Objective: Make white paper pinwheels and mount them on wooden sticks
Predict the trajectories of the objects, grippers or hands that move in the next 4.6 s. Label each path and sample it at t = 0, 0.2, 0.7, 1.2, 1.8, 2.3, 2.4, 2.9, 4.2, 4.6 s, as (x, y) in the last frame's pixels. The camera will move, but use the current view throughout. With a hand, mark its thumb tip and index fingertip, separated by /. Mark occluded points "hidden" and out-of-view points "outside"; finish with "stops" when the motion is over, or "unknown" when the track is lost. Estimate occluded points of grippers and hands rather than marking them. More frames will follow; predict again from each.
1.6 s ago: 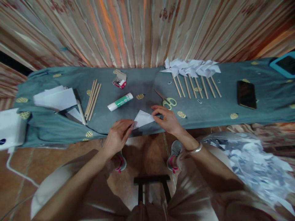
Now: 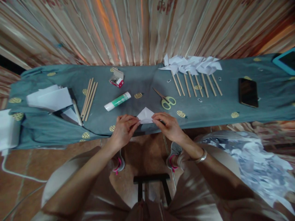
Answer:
left hand: (139, 122)/(141, 123) (139, 119)/(140, 118) (147, 131)/(151, 119) (149, 135)/(150, 122) (149, 136)/(150, 123) (150, 137)/(151, 124) (150, 138)/(151, 124) (150, 139)/(151, 124) (146, 132)/(148, 117) (147, 132)/(148, 117)
right hand: (153, 120)/(152, 123) (153, 117)/(153, 120) (153, 116)/(155, 119) (152, 114)/(155, 118) (154, 118)/(155, 117) (156, 116)/(157, 118) (155, 115)/(156, 117) (156, 116)/(157, 117) (156, 119)/(157, 122) (156, 118)/(157, 122)

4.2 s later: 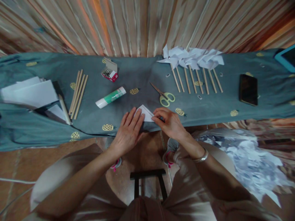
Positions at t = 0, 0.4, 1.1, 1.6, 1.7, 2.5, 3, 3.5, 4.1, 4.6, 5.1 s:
white paper square: (145, 114) (145, 114) (144, 113) (144, 115) (143, 115) (142, 115) (148, 100) (136, 104) (132, 98) (126, 89) (142, 94)
green-handled scissors: (163, 96) (163, 96) (163, 96) (163, 96) (163, 96) (163, 96) (163, 96) (162, 95) (162, 96) (158, 116) (163, 119)
left hand: (142, 131)/(145, 115) (143, 131)/(144, 115) (143, 132)/(144, 115) (137, 132)/(138, 116) (134, 132)/(135, 116) (128, 127)/(128, 121) (140, 120)/(139, 118) (146, 108)/(141, 113) (144, 105)/(139, 105) (140, 96)/(133, 98) (155, 101)/(150, 102)
right hand: (153, 118)/(154, 121) (153, 117)/(154, 120) (147, 126)/(143, 124) (155, 128)/(148, 123) (158, 129)/(151, 123) (152, 119)/(153, 107) (159, 105)/(161, 98) (159, 99)/(157, 97) (163, 100)/(162, 97) (157, 120)/(151, 118) (163, 124)/(154, 120)

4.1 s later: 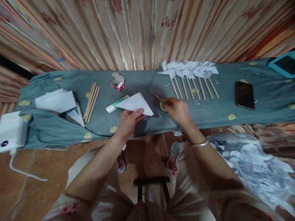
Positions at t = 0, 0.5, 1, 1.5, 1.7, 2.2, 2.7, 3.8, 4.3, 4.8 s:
white paper square: (136, 104) (132, 97) (144, 100) (148, 100) (149, 100) (150, 101) (153, 103) (159, 105) stops
green-handled scissors: (162, 102) (158, 118) (163, 121) (166, 120) (167, 121) (167, 121) (168, 121) (172, 118) (175, 116) (177, 112)
left hand: (146, 109)/(142, 110) (143, 102)/(137, 104) (155, 106)/(151, 107) (158, 106)/(155, 104) (159, 106)/(156, 104) (160, 108)/(158, 105) (164, 110)/(160, 109) (170, 113)/(166, 113) (173, 112)/(169, 112) (172, 111)/(168, 109)
right hand: (163, 106)/(163, 103) (157, 121)/(153, 120) (162, 125)/(155, 122) (166, 125)/(158, 123) (166, 124)/(159, 124) (164, 125)/(159, 123) (165, 124)/(161, 124) (168, 120)/(167, 116) (171, 117)/(169, 114) (175, 110)/(171, 112)

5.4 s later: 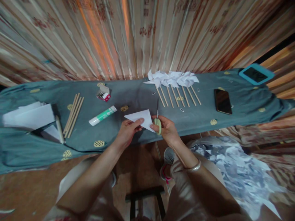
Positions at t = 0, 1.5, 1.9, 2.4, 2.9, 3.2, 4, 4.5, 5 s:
white paper square: (142, 119) (125, 129) (125, 131) (127, 130) (109, 117) (113, 118) (114, 112) stops
green-handled scissors: (158, 119) (136, 124) (138, 120) (142, 118) (141, 137) (132, 139) (127, 138) stops
left hand: (146, 120)/(143, 121) (116, 124)/(119, 121) (117, 131)/(123, 120) (124, 125)/(123, 126) (106, 116)/(105, 115) (109, 115)/(105, 114) (111, 112)/(107, 111) stops
right hand: (148, 128)/(152, 118) (129, 133)/(131, 123) (129, 130)/(134, 120) (133, 125)/(137, 119) (137, 147)/(135, 141) (126, 154)/(126, 144) (119, 146)/(121, 141) stops

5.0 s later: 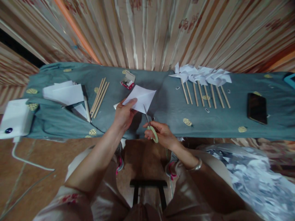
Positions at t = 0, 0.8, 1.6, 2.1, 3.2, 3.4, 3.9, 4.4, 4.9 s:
white paper square: (140, 99) (142, 101) (144, 102) (144, 102) (145, 103) (140, 100) (141, 102) (155, 113) (153, 109)
green-handled scissors: (150, 126) (150, 125) (151, 124) (151, 125) (151, 125) (150, 127) (169, 117) (172, 112) (170, 110)
left hand: (137, 99)/(135, 96) (140, 101)/(136, 99) (141, 102)/(138, 100) (142, 102)/(138, 101) (142, 103)/(139, 102) (138, 100)/(136, 98) (140, 103)/(137, 99) (153, 109)/(153, 109) (162, 121)/(158, 113)
right hand: (143, 133)/(143, 129) (142, 132)/(144, 128) (143, 130)/(145, 128) (143, 130)/(145, 128) (143, 131)/(145, 129) (143, 134)/(145, 132) (160, 123)/(161, 119) (160, 117)/(165, 110) (158, 113)/(163, 108)

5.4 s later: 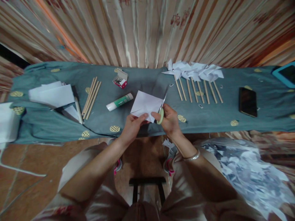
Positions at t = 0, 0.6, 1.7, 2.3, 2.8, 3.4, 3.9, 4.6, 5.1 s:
white paper square: (147, 106) (130, 94) (136, 96) (136, 96) (136, 97) (138, 98) (138, 99) (131, 95) (151, 117)
green-handled scissors: (162, 109) (150, 124) (146, 125) (146, 125) (147, 125) (148, 124) (148, 124) (147, 128) (171, 106)
left hand: (151, 113)/(149, 112) (135, 99)/(131, 98) (140, 101)/(137, 101) (139, 101)/(136, 100) (140, 104)/(137, 103) (142, 105)/(138, 103) (142, 106)/(138, 104) (135, 99)/(133, 97) (153, 119)/(151, 116)
right hand: (150, 114)/(154, 108) (142, 127)/(144, 127) (138, 132)/(140, 131) (138, 132)/(141, 131) (139, 131)/(142, 130) (140, 130)/(143, 130) (140, 130)/(142, 129) (140, 136)/(143, 134) (158, 112)/(162, 105)

